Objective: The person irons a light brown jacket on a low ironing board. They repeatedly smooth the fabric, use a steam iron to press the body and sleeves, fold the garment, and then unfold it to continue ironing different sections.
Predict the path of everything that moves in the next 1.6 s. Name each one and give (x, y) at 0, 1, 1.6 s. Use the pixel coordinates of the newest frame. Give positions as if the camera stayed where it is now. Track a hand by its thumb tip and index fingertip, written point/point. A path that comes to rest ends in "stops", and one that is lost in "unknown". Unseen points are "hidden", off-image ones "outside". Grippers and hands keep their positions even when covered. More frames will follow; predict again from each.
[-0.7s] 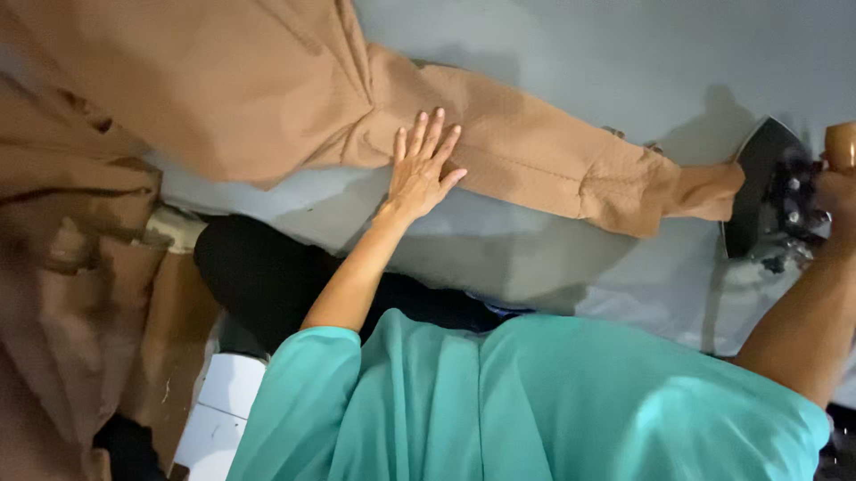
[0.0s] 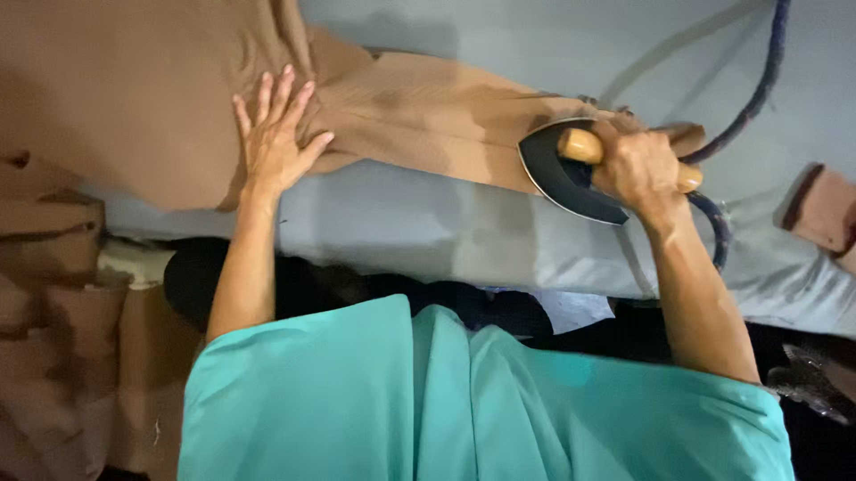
black steam iron with wooden handle: (588, 170) (547, 171) (739, 190)
left hand: (334, 140)/(312, 84) (213, 107)/(196, 35) (253, 68)/(204, 18)
right hand: (596, 152)/(593, 130) (545, 155)/(546, 134) (773, 155)/(784, 130)

